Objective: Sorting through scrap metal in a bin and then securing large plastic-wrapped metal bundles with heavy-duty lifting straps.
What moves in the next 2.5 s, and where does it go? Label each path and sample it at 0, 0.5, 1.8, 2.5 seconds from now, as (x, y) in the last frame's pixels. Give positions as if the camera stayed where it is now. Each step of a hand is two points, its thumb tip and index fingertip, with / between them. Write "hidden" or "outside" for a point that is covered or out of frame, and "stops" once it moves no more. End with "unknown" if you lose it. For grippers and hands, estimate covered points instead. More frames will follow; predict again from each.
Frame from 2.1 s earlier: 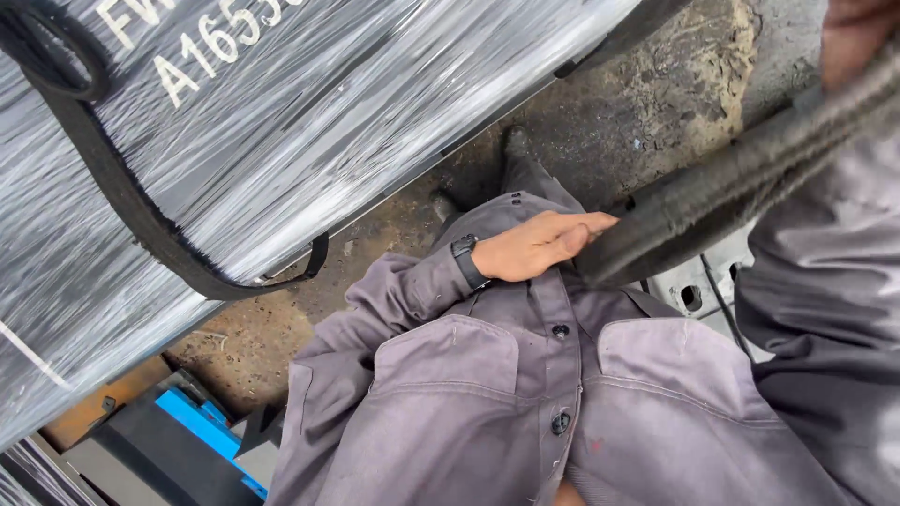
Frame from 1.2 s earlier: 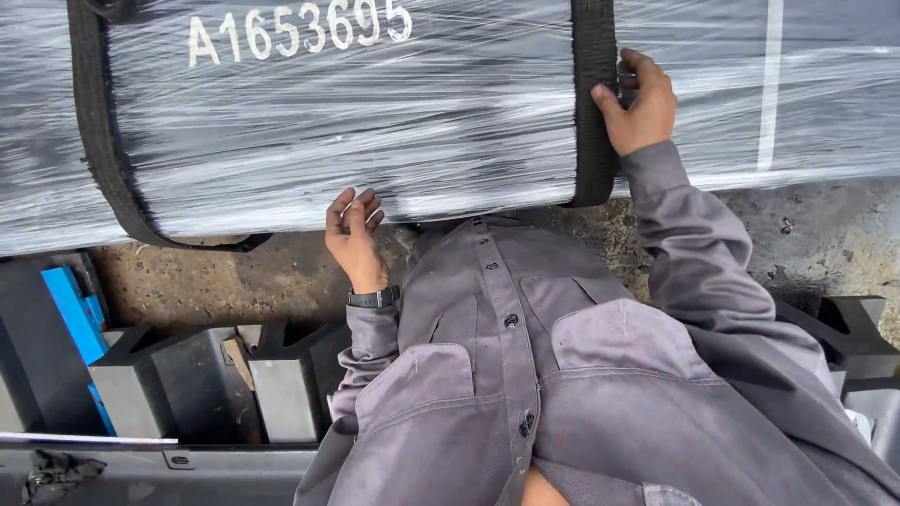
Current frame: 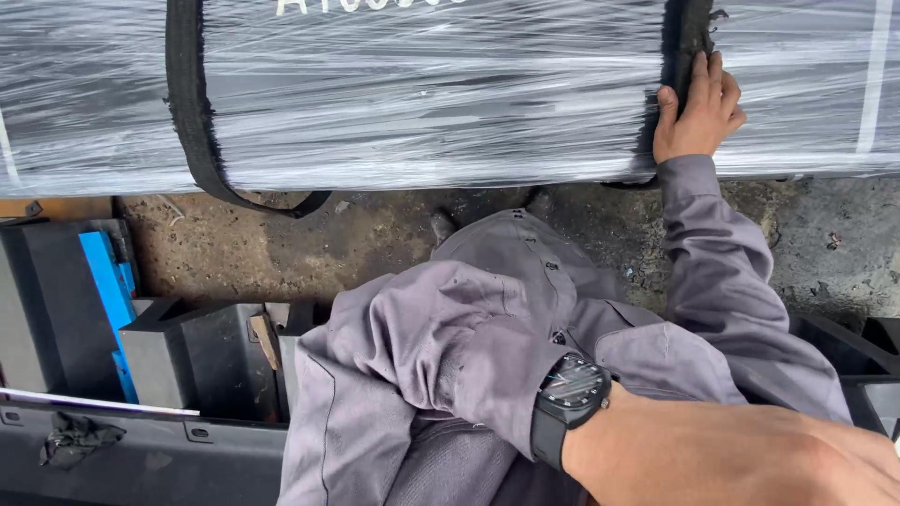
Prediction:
black lifting strap: (685, 49) outside (687, 63) (689, 70)
left hand: outside (314, 129)/(291, 115) (236, 106)/(194, 105) (241, 112)/(200, 112)
right hand: (656, 85)/(699, 52) (677, 95)/(701, 62) (674, 111)/(700, 74) (680, 114)/(701, 82)

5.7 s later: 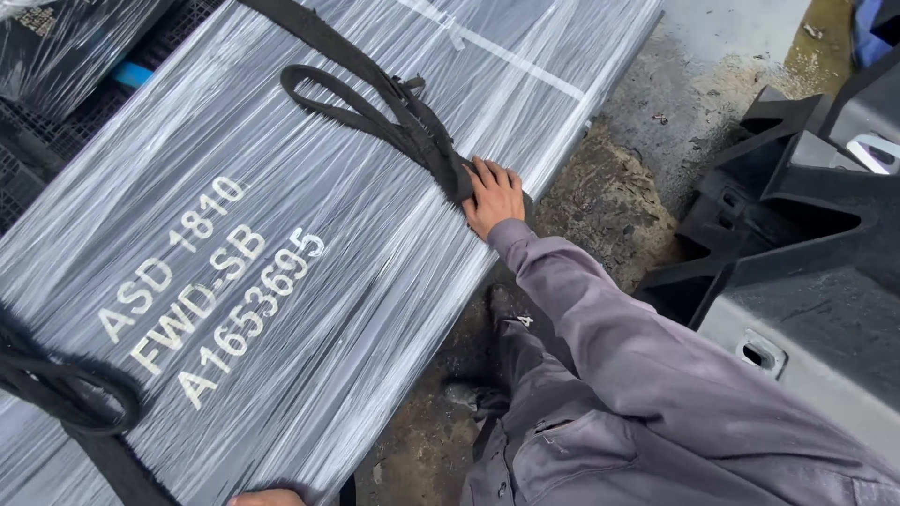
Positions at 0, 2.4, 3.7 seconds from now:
black lifting strap: (415, 124) (405, 127) (481, 172)
right hand: (465, 198)/(465, 164) (470, 203)/(469, 170) (501, 180)/(508, 178)

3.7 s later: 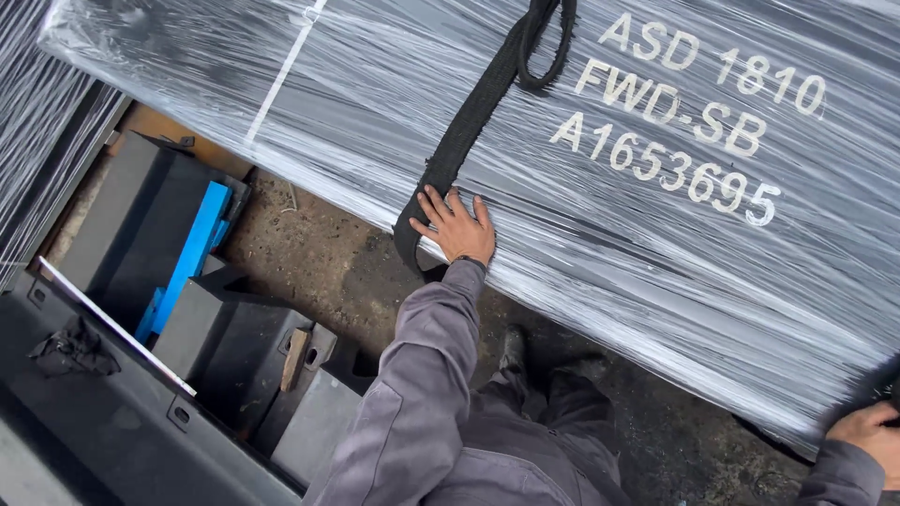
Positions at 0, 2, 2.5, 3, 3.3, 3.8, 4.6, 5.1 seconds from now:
black lifting strap: (886, 391) hidden hidden (895, 374) outside outside outside outside

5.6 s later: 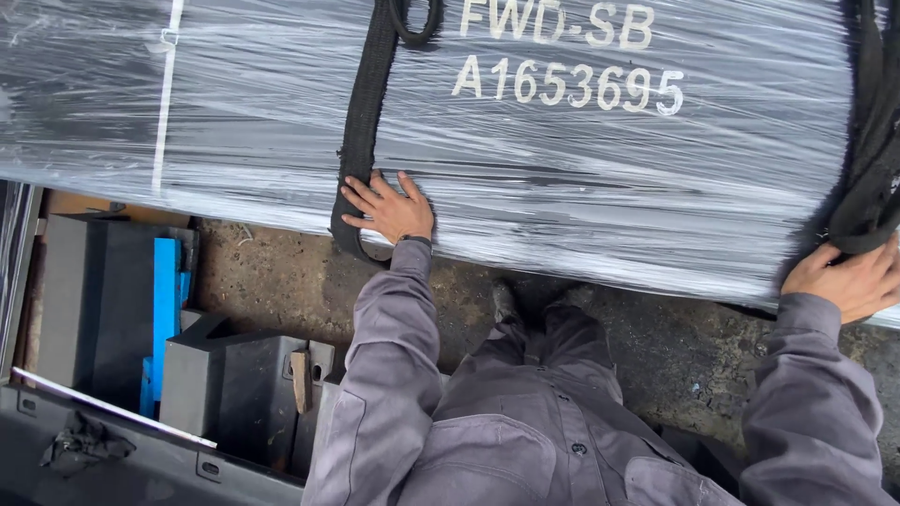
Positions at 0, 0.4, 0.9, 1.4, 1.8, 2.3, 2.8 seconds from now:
black lifting strap: (872, 169) (869, 177) (874, 167) (885, 164) (885, 176) (885, 185) outside
right hand: (829, 262)/(868, 237) (837, 258)/(876, 237) (832, 263)/(870, 241) (838, 263)/(874, 239) (839, 258)/(871, 237) (839, 256)/(875, 234) (851, 249)/outside

